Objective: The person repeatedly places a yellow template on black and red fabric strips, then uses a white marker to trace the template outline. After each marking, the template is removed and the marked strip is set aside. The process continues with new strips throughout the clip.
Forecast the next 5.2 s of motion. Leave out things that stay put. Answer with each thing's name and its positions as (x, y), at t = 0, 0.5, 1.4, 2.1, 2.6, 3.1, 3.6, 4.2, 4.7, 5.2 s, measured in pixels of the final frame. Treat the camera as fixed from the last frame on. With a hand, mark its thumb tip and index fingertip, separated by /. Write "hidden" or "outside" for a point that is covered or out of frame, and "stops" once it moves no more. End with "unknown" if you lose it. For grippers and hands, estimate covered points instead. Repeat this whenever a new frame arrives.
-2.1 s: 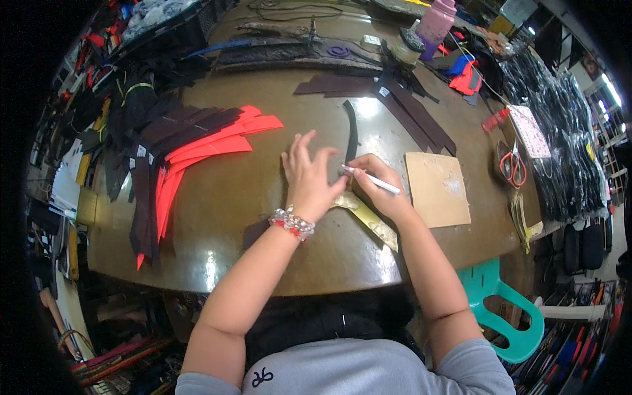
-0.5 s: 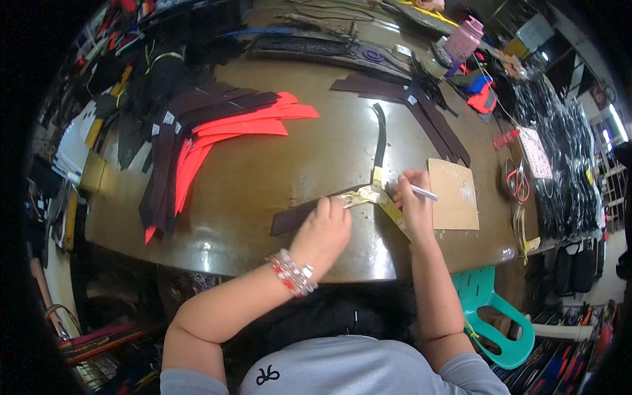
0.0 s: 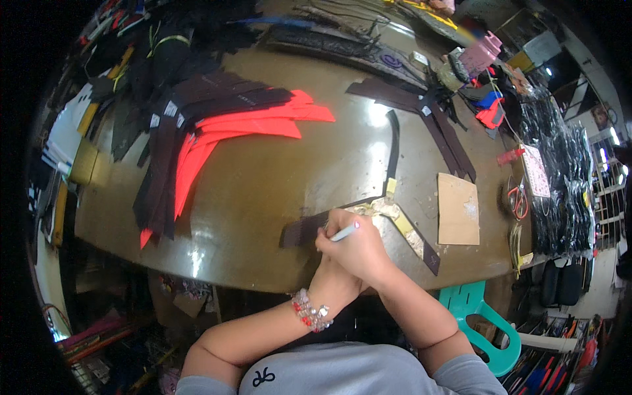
yellow Y-shaped template: (386, 207) (394, 212) (410, 213) (384, 224) (387, 225) (386, 225) (391, 223) (383, 218) (390, 222) (393, 224)
white marker pen: (343, 233) (425, 116) (440, 255) (394, 254) (433, 215) (430, 218) (445, 227) (449, 263) (421, 239) (356, 259)
dark Y-shaped fabric strap: (386, 204) (393, 206) (187, 99) stops
dark Y-shaped fabric strap: (427, 109) (425, 108) (405, 232) (387, 229) (392, 222) stops
left hand: (376, 274)/(366, 229) (362, 216)/(355, 206) (368, 216)/(369, 211) (375, 231)/(380, 212) (390, 206)/(393, 190) (391, 208)/(396, 192) (391, 239)/(393, 230) (406, 244)/(393, 232) (350, 261)/(351, 246) (380, 292)/(372, 252)
right hand: (324, 225)/(338, 229) (425, 115)/(422, 103) (431, 228)/(431, 214) (387, 234)/(396, 217) (420, 200)/(420, 209) (410, 205)/(415, 203) (431, 224)/(430, 220) (433, 252)/(426, 250) (404, 217)/(404, 214) (335, 236)/(351, 241)

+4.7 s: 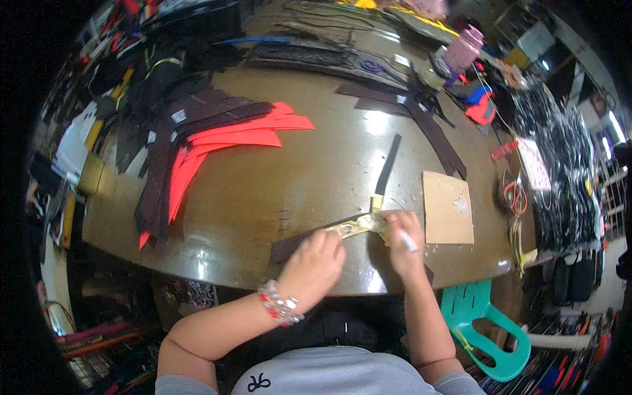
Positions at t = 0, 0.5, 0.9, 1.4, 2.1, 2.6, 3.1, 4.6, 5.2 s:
yellow Y-shaped template: (371, 222) (374, 224) (374, 224) (173, 110) (419, 235) (360, 228) (364, 219) stops
white marker pen: (406, 239) (336, 259) (444, 119) (425, 104) (426, 261) (387, 230) (383, 236) (431, 226) (422, 231)
dark Y-shaped fabric strap: (371, 219) (371, 219) (374, 222) (186, 119) stops
dark Y-shaped fabric strap: (409, 102) (409, 102) (409, 102) (413, 102) (388, 236) (363, 228) (366, 223) stops
left hand: (333, 262)/(334, 248) (365, 293)/(355, 253) (349, 237)/(344, 223) (164, 140)/(161, 137) (383, 266)/(401, 233) (352, 238)/(350, 220) (354, 226)/(351, 213) (380, 246)/(363, 240) (376, 243)/(368, 227)
right hand: (387, 217)/(387, 214) (315, 237)/(330, 241) (425, 109)/(430, 92) (417, 109)/(417, 97) (396, 246)/(401, 238) (369, 224)/(375, 223) (366, 232)/(370, 211) (419, 209)/(412, 223) (397, 217)/(391, 220)

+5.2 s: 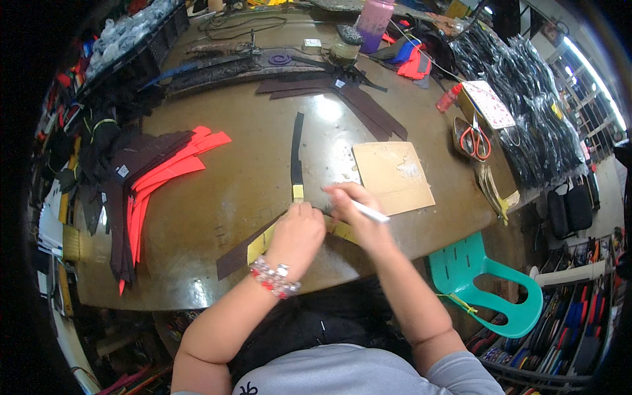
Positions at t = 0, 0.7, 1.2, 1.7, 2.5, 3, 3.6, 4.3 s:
yellow Y-shaped template: (299, 209) (301, 219) (300, 223) (194, 153) (311, 203) (298, 222) (302, 228) (300, 228)
white marker pen: (362, 208) (295, 228) (280, 202) (353, 81) (334, 235) (316, 227) (334, 190) (326, 203)
dark Y-shaped fabric strap: (340, 84) (340, 84) (340, 84) (342, 83) (302, 228) stops
left hand: (321, 233)/(309, 220) (302, 284)/(278, 251) (309, 283)/(281, 250) (170, 202)/(164, 200) (321, 264)/(316, 255) (291, 237)/(288, 217) (296, 207)/(293, 195) (295, 216)/(294, 202)
right hand: (328, 201)/(326, 206) (274, 223)/(286, 221) (262, 202)/(266, 204) (346, 89)/(347, 79) (314, 218)/(318, 204) (305, 235)/(311, 222) (317, 187)/(327, 194) (306, 197)/(304, 194)

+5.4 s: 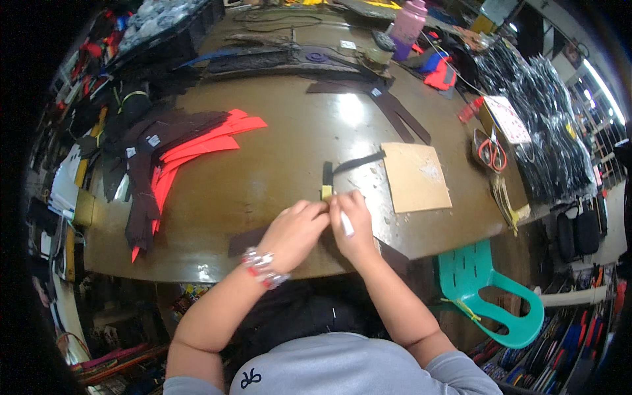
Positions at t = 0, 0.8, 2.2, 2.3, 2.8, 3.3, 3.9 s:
yellow Y-shaped template: (325, 210) (334, 213) (134, 156) (177, 166) (242, 169) (266, 163) hidden
white marker pen: (345, 220) (292, 228) (427, 180) stops
pink and purple water bottle: (407, 29) (407, 29) (407, 29) (408, 28) (415, 32) (445, 93) (348, 229)
left hand: (316, 230)/(321, 220) (323, 276)/(314, 244) (142, 184)/(131, 174) (171, 180)/(166, 170) (232, 190)/(227, 188) (240, 175)/(233, 157) (412, 226)/(467, 233)
right hand: (335, 205)/(333, 198) (274, 225)/(290, 229) (417, 46)/(430, 28) (413, 25)/(429, 10) (413, 14)/(438, 9) (457, 63)/(502, 51) (333, 271)/(375, 166)

